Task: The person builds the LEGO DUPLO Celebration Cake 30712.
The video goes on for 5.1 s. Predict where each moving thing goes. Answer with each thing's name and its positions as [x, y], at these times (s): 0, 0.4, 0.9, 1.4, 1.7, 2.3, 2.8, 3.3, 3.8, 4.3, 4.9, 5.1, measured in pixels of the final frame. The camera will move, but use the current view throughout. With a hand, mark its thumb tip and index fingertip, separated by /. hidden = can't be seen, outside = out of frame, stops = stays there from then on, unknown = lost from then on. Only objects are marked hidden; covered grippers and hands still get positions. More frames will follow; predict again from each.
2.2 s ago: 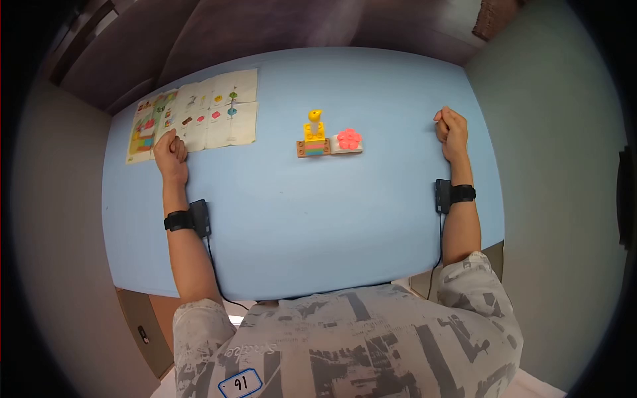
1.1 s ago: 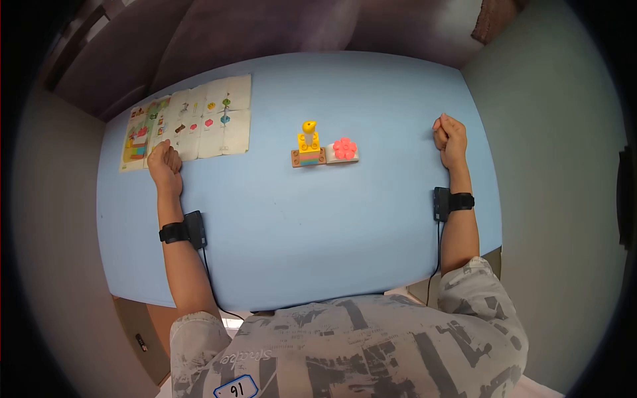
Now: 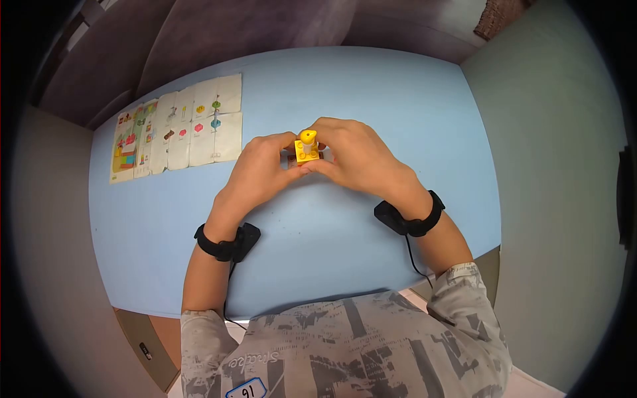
white toy candle with yellow flame: [308, 141] [312, 137] [359, 112] [366, 116] [364, 135] [352, 144] [351, 144] [345, 144] [347, 169] stops
yellow square brick: [307, 152] [308, 150] [359, 123] stops
pink flower piece: [344, 153] [344, 153] [344, 153] [344, 153] [344, 153] [344, 153] [346, 152] [350, 150] [362, 123] [369, 128] [395, 145] [398, 144]
right hand: [308, 170]/[310, 145] [308, 162]/[316, 150] [359, 135]/[361, 116] [359, 127]/[361, 119] [352, 146]/[351, 136] [341, 161]/[344, 147] [339, 162]/[341, 148] [337, 158]/[340, 141] [351, 136]/[355, 116] [354, 138]/[355, 110] [393, 152]/[396, 131] [393, 155]/[396, 140]

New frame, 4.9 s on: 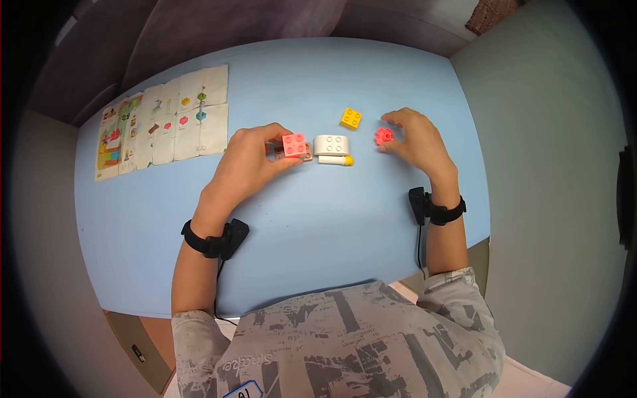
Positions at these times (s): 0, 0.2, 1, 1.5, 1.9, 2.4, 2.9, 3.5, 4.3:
pink square brick: [294, 144] [295, 144] [294, 145] [294, 144] [334, 133] [383, 121] [380, 122] [374, 119] [371, 122]
pink flower piece: [384, 136] [386, 135] [348, 131] [308, 142] [352, 131] [396, 121] hidden hidden hidden
right hand: [382, 144]/[385, 122] [382, 146]/[385, 131] [351, 138]/[332, 137] [297, 156]/[305, 142] [332, 142]/[337, 125] [379, 127]/[387, 114] [381, 106]/[387, 107] [366, 122]/[374, 110] [365, 125]/[373, 116]

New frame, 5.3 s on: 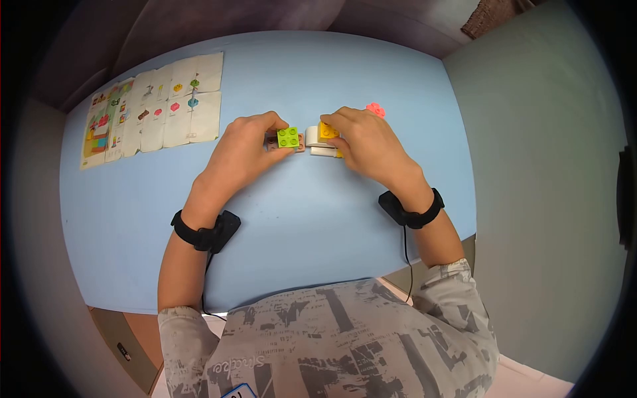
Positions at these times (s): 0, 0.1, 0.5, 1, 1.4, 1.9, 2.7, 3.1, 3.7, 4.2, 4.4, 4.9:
yellow square brick: [329, 131] [329, 132] [337, 135] [337, 135] [337, 135] [337, 135] [337, 135] [337, 135] [337, 135] [338, 133] [323, 130] [291, 148]
lime green square brick: [288, 137] [288, 137] [288, 138] [285, 135] [261, 156] [264, 162] [271, 161] [276, 160] [282, 160] [283, 157] [283, 150] [283, 150]
blue square brick: hidden hidden hidden [296, 145] [279, 161] [280, 161] [285, 158] [288, 156] [291, 157] [299, 156] [299, 156] hidden
white curved brick: [317, 137] [317, 137] [317, 137] [317, 137] [317, 137] [317, 137] [317, 137] [319, 137] [323, 136] [325, 136] [306, 134] [279, 151]
left hand: [291, 148]/[283, 133] [291, 148]/[284, 133] [289, 150]/[285, 129] [287, 150]/[284, 126] [263, 172]/[258, 150] [264, 174]/[262, 157] [270, 171]/[267, 152] [272, 171]/[270, 153] [283, 170]/[279, 150] [281, 170]/[280, 148] [276, 174]/[275, 139] [276, 167]/[270, 145]
right hand: [333, 140]/[327, 123] [335, 141]/[328, 125] [315, 148]/[305, 108] [284, 168]/[286, 129] [276, 178]/[277, 153] [284, 175]/[289, 165] [293, 169]/[291, 158] [294, 165]/[296, 155] [298, 163]/[301, 158] [334, 141]/[334, 119] [317, 146]/[316, 121] [290, 165]/[289, 138]

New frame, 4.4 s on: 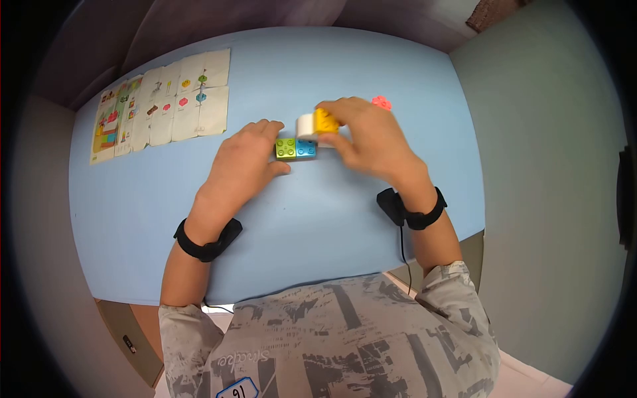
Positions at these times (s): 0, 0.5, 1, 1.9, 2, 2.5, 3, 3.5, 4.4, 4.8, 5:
white toy candle with yellow flame: [327, 144] [332, 144] [336, 144] [307, 132] [303, 131] [304, 108] stops
yellow square brick: [326, 120] [296, 139] [297, 140] [295, 143] [299, 140] [300, 120] stops
pink square brick: [377, 114] [377, 114] [377, 114] [356, 126] [354, 127] [342, 135] hidden hidden hidden hidden hidden
white curved brick: [311, 125] [285, 143] [296, 146] [283, 146] [290, 144] [298, 130] stops
pink flower piece: [381, 103] [381, 103] [381, 103] [381, 103] [381, 103] [345, 127] [340, 128] stops
left hand: [282, 166]/[281, 131] [283, 159]/[277, 138] [288, 156]/[280, 124] [301, 154]/[287, 138] [294, 152]/[289, 127] [292, 140]/[289, 106] [280, 143]/[284, 105] [119, 108]/[129, 111] [116, 119]/[122, 127] [98, 127]/[105, 130] [207, 103]/[209, 83]
right hand: [322, 137]/[321, 112] [296, 156]/[295, 129] [340, 151]/[343, 139] [307, 142]/[297, 124] [308, 142]/[306, 102] [342, 142]/[340, 121] [338, 142]/[331, 114] [464, 84]/[458, 105] [460, 94]/[456, 117] [468, 97]/[465, 124] [407, 83]/[409, 101]

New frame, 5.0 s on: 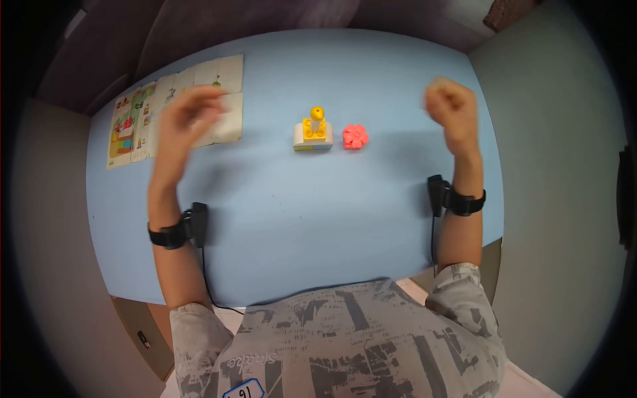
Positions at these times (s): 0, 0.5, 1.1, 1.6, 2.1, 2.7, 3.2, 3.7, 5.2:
white toy candle with yellow flame: [317, 119] [359, 102] [346, 119] [344, 118] stops
yellow square brick: [315, 129] [312, 128] [312, 128] [314, 123] [332, 168] stops
lime green square brick: [304, 147] hidden hidden hidden hidden hidden hidden hidden [310, 130]
blue square brick: [321, 147] hidden hidden hidden hidden hidden [317, 150] hidden [329, 124]
brown flat plate: hidden hidden hidden hidden hidden hidden [307, 140] [311, 141] [376, 179]
white curved brick: [313, 138] [322, 136] [316, 140] [303, 136] [309, 135] [307, 135] [382, 114] hidden hidden
left hand: [218, 114]/[220, 94] [321, 145]/[314, 119] [321, 147]/[312, 121] [312, 150]/[302, 132] [308, 153]/[304, 128] [312, 150]/[301, 133] [303, 151]/[300, 131] [307, 150]/[304, 132] [322, 141]/[321, 115]
right hand: [424, 90]/[426, 109] [348, 107]/[356, 101] [354, 115]/[358, 113] [313, 140]/[318, 122] [335, 182]/[343, 164] [316, 146]/[323, 133] [384, 128]/[392, 111] [343, 138]/[344, 118] [329, 147]/[330, 124]

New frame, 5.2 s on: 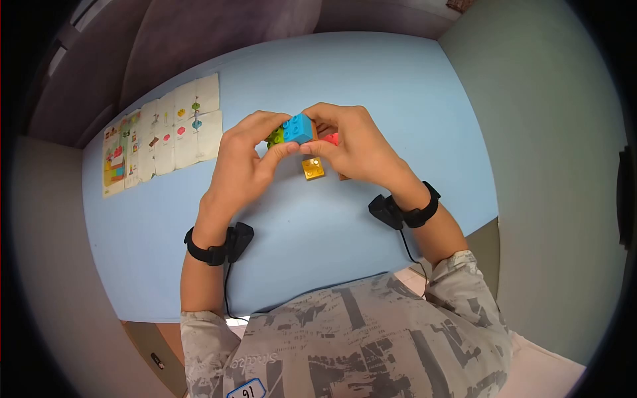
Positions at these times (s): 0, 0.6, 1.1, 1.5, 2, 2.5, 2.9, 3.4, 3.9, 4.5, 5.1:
yellow square brick: [314, 168] [314, 168] [314, 168] [314, 168] [314, 168] [309, 162] [312, 170] [322, 128] [332, 125] [349, 146] [366, 167]
pink square brick: hidden hidden hidden [287, 138] [263, 138] [265, 144] [286, 156] [282, 168] [282, 168] [282, 168] [289, 191]
lime green square brick: [278, 136] [261, 160] [260, 162] [259, 164] [259, 164] [255, 167] [277, 175] [273, 151] [302, 132] [289, 138] [284, 138]
blue square brick: [298, 128] [276, 161] [276, 163] [276, 163] [276, 163] [276, 163] [293, 174] [299, 132] [317, 129] [302, 135] [302, 134]
brown flat plate: [314, 130] [296, 135] [293, 141] stops
left hand: [295, 145]/[291, 121] [269, 176]/[266, 153] [294, 169]/[286, 136] [289, 151]/[287, 123] [267, 147]/[261, 129] [262, 180]/[265, 137] [286, 188]/[282, 150] [280, 163]/[272, 141] [305, 143]/[300, 123] [290, 150]/[287, 128] [284, 205]/[282, 186]
right hand: [303, 150]/[302, 128] [302, 144]/[301, 125] [329, 151]/[323, 126] [323, 145]/[320, 115] [347, 148]/[335, 138] [321, 166]/[317, 157] [311, 186]/[303, 163] [312, 143]/[314, 123] [331, 136]/[327, 121] [314, 145]/[315, 130] [362, 181]/[361, 158]

